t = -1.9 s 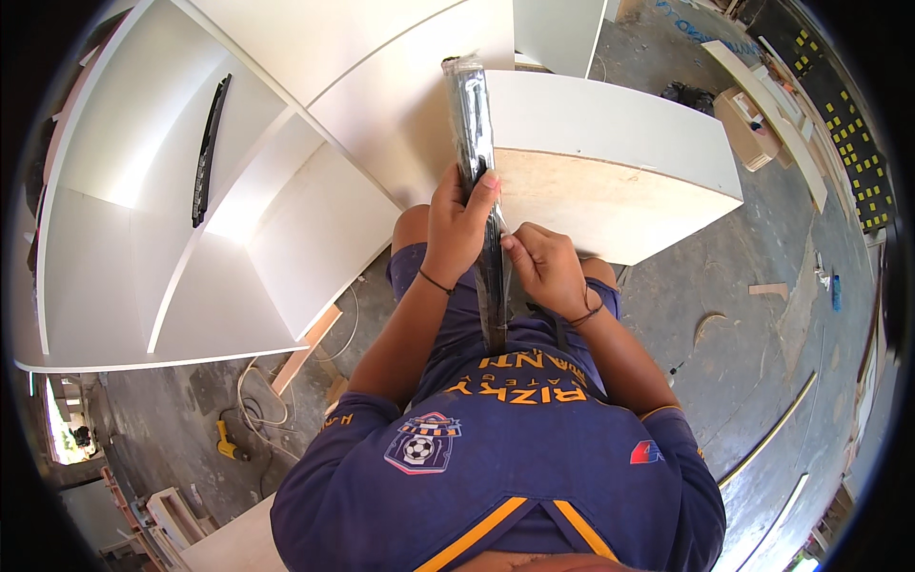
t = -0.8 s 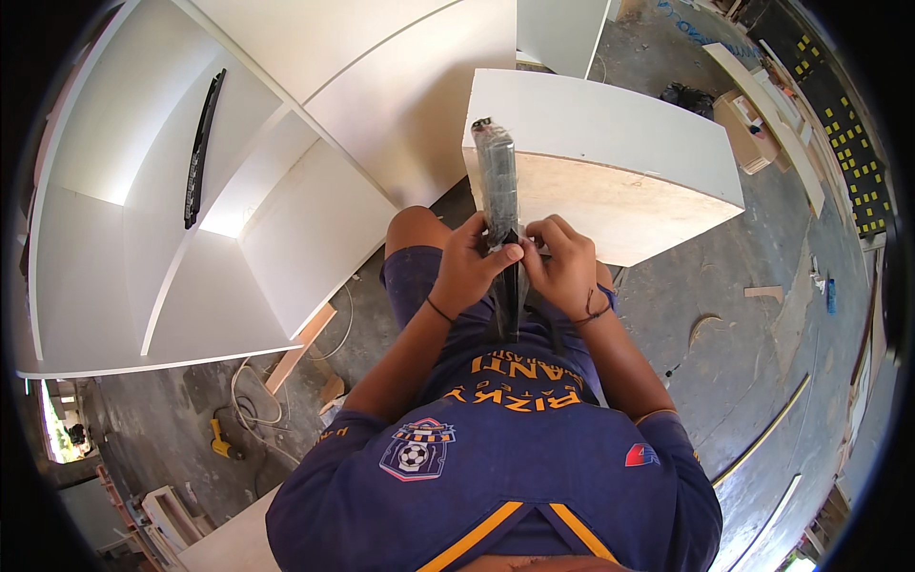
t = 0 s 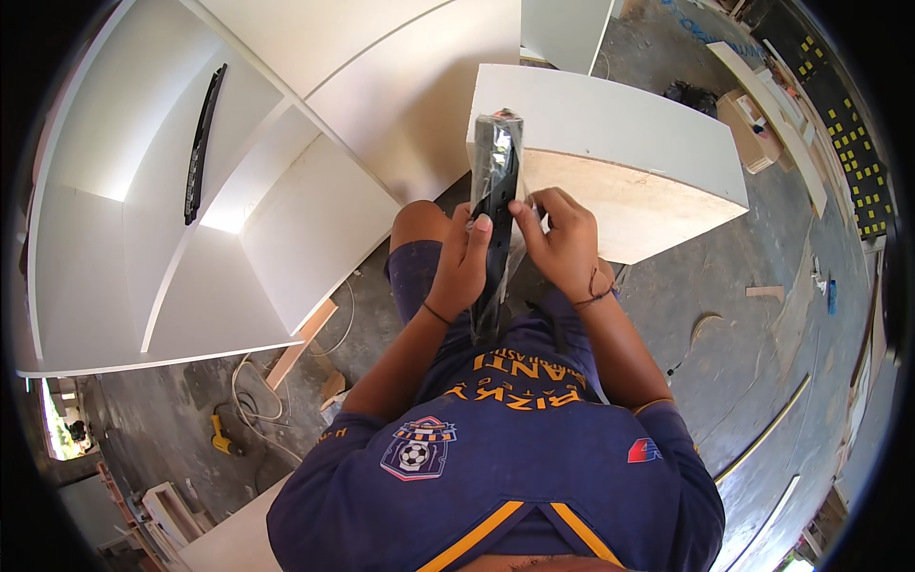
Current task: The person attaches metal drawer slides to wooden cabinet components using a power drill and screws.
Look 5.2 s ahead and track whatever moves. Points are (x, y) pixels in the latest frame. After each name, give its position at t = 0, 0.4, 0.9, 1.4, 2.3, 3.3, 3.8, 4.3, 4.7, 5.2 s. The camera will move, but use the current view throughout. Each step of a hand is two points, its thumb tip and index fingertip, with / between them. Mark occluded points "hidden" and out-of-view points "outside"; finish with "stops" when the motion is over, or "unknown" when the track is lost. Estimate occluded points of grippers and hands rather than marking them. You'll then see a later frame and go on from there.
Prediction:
clear plastic wrapper: (496, 214) (505, 225) (522, 219) (535, 238) (514, 239) (525, 216) (569, 228) (552, 273) (377, 386) (383, 380)
black metal drawer slide: (496, 229) (503, 233) (516, 233) (522, 238) (483, 239) (532, 238) (569, 259) (663, 257) (683, 276) (613, 289)
black metal drawer slide (outer channel): (496, 229) (503, 233) (517, 233) (523, 238) (483, 239) (533, 243) (572, 263) (653, 273) (673, 300) (613, 312)
left hand: (484, 220)/(489, 216) (520, 240)/(507, 226) (536, 236)/(517, 229) (532, 251)/(527, 246) (490, 250)/(491, 233) (540, 273)/(512, 253) (530, 325)/(517, 292) (472, 333)/(460, 323) (389, 380)/(369, 361) (567, 351)/(561, 334)
right hand: (521, 202)/(533, 212) (530, 185)/(536, 203) (565, 166)/(571, 156) (578, 178)/(582, 173) (559, 163)/(537, 185) (545, 208)/(546, 208) (599, 199)/(597, 206) (802, 229)/(770, 213) (817, 283)/(785, 258) (714, 217)/(671, 218)

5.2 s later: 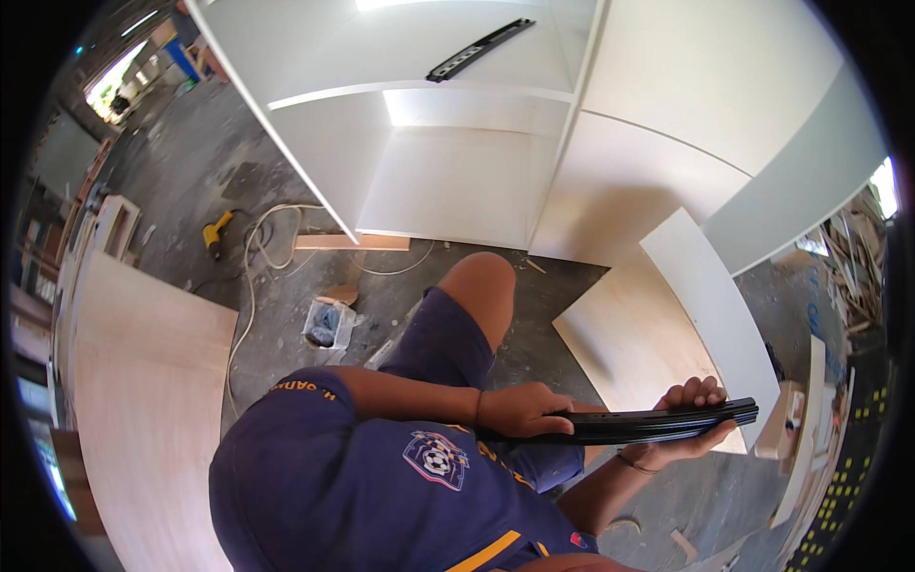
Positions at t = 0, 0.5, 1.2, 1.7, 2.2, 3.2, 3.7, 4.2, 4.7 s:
black metal drawer slide: (622, 425) (575, 256) (379, 41) (430, 36) stops
black metal drawer slide (outer channel): (622, 432) (610, 416) (591, 445) (598, 453) (592, 429) (593, 404) (590, 417) (569, 401) (546, 376)
thin black inner slide rail: hidden hidden hidden hidden hidden hidden (658, 456) (636, 472) (640, 494)
left hand: (566, 432)/(566, 419) (504, 327)/(498, 313) (381, 56)/(361, 58) (366, 34)/(356, 31) (553, 400)/(542, 406) (562, 383)/(561, 382) (556, 398)/(540, 388) (509, 376)/(518, 355) (479, 328)/(493, 316)
right hand: (735, 422)/(710, 402) (717, 376)/(696, 371) (716, 450)/(698, 440) (687, 513)/(682, 496) (670, 483)/(662, 452) (648, 461)/(643, 453) (648, 446)/(628, 442) (671, 494)/(661, 496) (682, 553)/(671, 560)

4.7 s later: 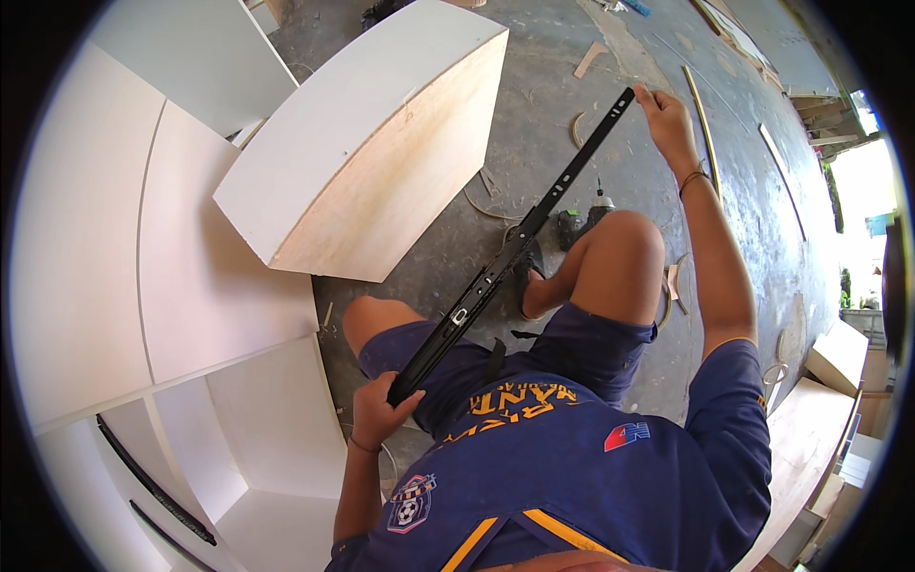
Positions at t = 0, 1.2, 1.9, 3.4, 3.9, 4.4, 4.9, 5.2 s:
black metal drawer slide (outer channel): (455, 322) (405, 391) (389, 451) (405, 493) outside (395, 510) outside outside
thin black inner slide rail: (575, 167) (571, 222) (530, 309) (526, 304) (507, 253) (496, 250) (491, 258) (507, 250)
left hand: (421, 394)/(401, 381) (389, 426)/(370, 415) (382, 433)/(385, 439) (392, 488)/(393, 491) (379, 568)/(354, 567) (461, 481)/(431, 483) outside outside
right hand: (635, 90)/(642, 100) (548, 253)/(557, 235) (531, 304)/(533, 298) (519, 297)/(523, 284) (527, 248)/(536, 234) (521, 248)/(531, 233) (517, 246)/(526, 238) (526, 241)/(535, 237)

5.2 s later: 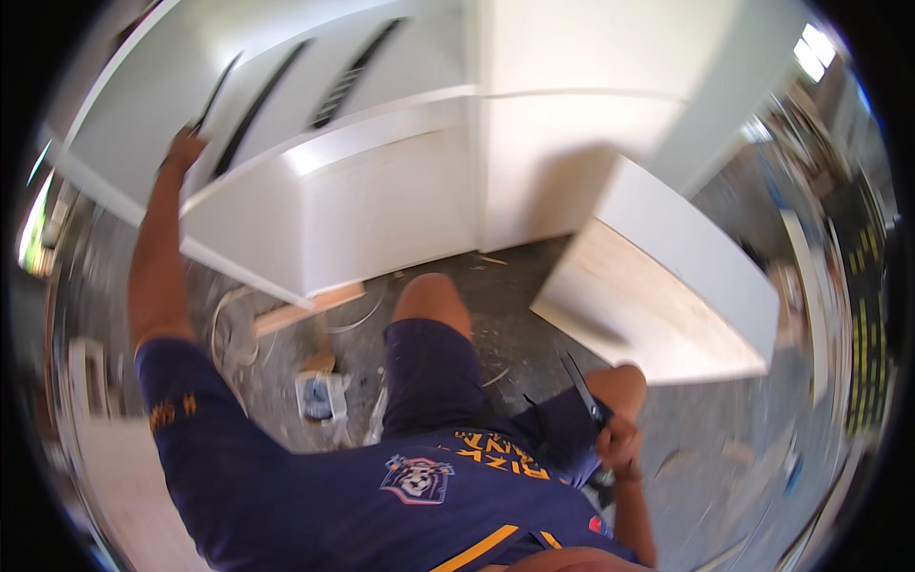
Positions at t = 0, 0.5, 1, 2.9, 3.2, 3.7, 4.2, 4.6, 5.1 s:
black metal drawer slide (outer channel): (209, 109) (249, 96) stops
thin black inner slide rail: (598, 415) (711, 279) (697, 261) (726, 279) (726, 278) (717, 279) (717, 279) (717, 279) (709, 291)
black and green cordless drill: hidden (614, 491) (614, 491) (614, 491) (614, 491) (614, 491) (614, 491) (583, 496) (597, 513)
left hand: (203, 138)/(203, 136) (231, 113)/(224, 119) (211, 103)/(200, 103) (743, 302)/(744, 293) (742, 300)/(747, 291) (709, 386)/(708, 392) (686, 395)/(688, 405) (752, 309)/(752, 295) (733, 318)/(733, 303)
right hand: (609, 429)/(613, 436) (730, 303)/(734, 306) (711, 273)/(715, 270) (643, 480)/(642, 478) (643, 480)/(642, 477) (677, 491)/(671, 488) (675, 490)/(691, 478) (567, 488)/(580, 482) (583, 498)/(592, 498)

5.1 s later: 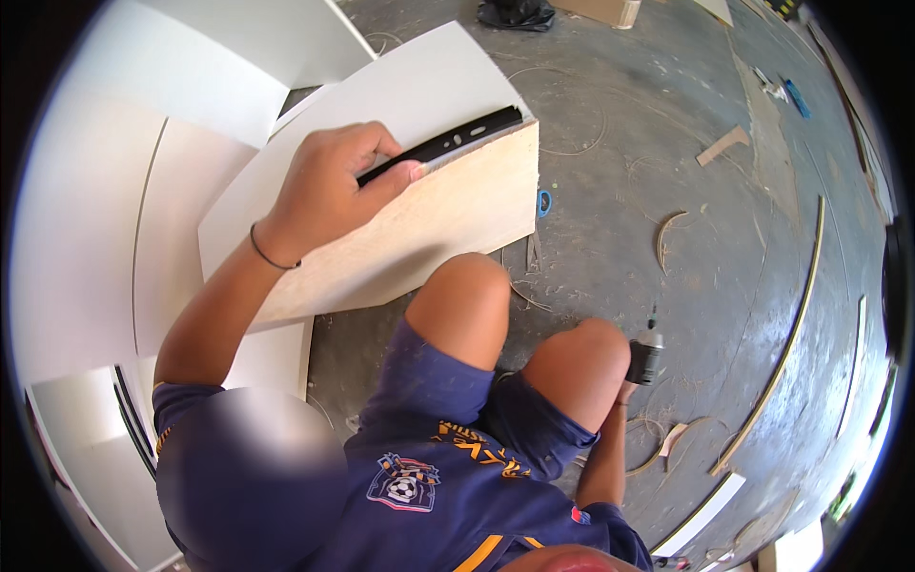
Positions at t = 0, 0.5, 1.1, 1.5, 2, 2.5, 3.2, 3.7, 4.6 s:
thin black inner slide rail: (372, 176) (399, 203) (391, 208) (388, 206) (393, 200) (397, 208) (387, 210) (380, 213) (395, 209)
black and green cordless drill: (642, 357) (801, 333) (763, 277) (759, 295) (761, 304) (758, 301) stops
left hand: (407, 173)/(383, 162) (432, 188)/(396, 182) (416, 189)/(409, 164) (411, 190)/(408, 162) (415, 185)/(410, 158) (419, 189)/(414, 161) (410, 190)/(412, 158) (405, 191)/(408, 159) (415, 188)/(416, 158)
right hand: (612, 362)/(621, 352) (802, 329)/(817, 313) (771, 288)/(791, 243) (760, 308)/(785, 265) (762, 321)/(783, 276) (763, 322)/(781, 277) (752, 321)/(771, 283) stops

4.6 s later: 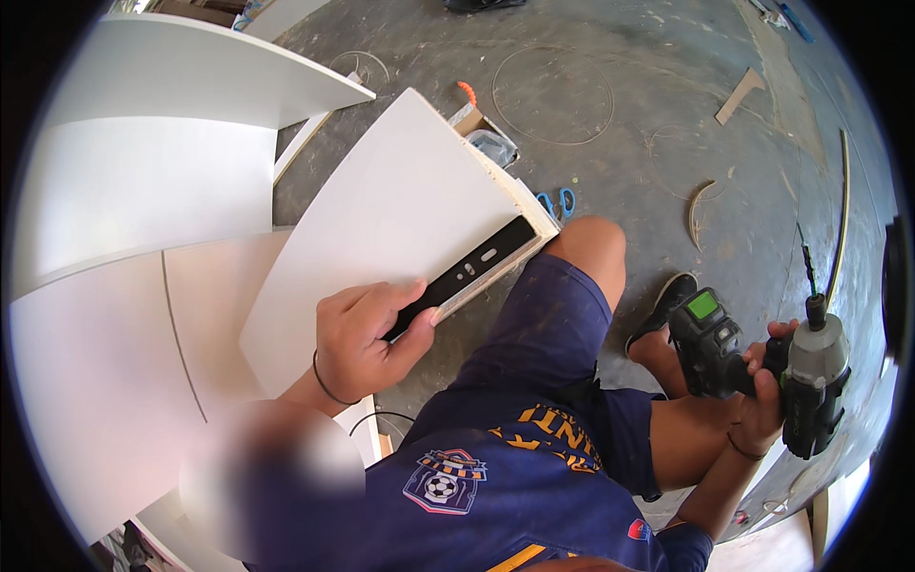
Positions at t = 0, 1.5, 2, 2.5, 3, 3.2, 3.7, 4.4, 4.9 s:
thin black inner slide rail: (415, 307) (422, 304) (421, 306) (422, 304) (429, 302) (432, 302) (438, 303) (427, 303) (424, 304)
black and green cordless drill: (762, 370) (764, 368) (759, 368) (760, 368) (761, 366) (764, 367) (765, 369) (757, 368) (818, 298)
left hand: (427, 312)/(419, 289) (437, 308)/(428, 283) (435, 308)/(428, 282) (437, 308)/(428, 285) (443, 308)/(432, 284) (445, 307)/(437, 278) (446, 309)/(440, 282) (437, 305)/(429, 281) (445, 300)/(434, 280)
right hand: (762, 375)/(791, 319) (763, 374)/(793, 318) (760, 373)/(789, 315) (759, 371)/(787, 314) (761, 373)/(789, 317) (762, 374)/(792, 317) (760, 376)/(790, 319) (735, 375)/(769, 322) (774, 406)/(817, 254)

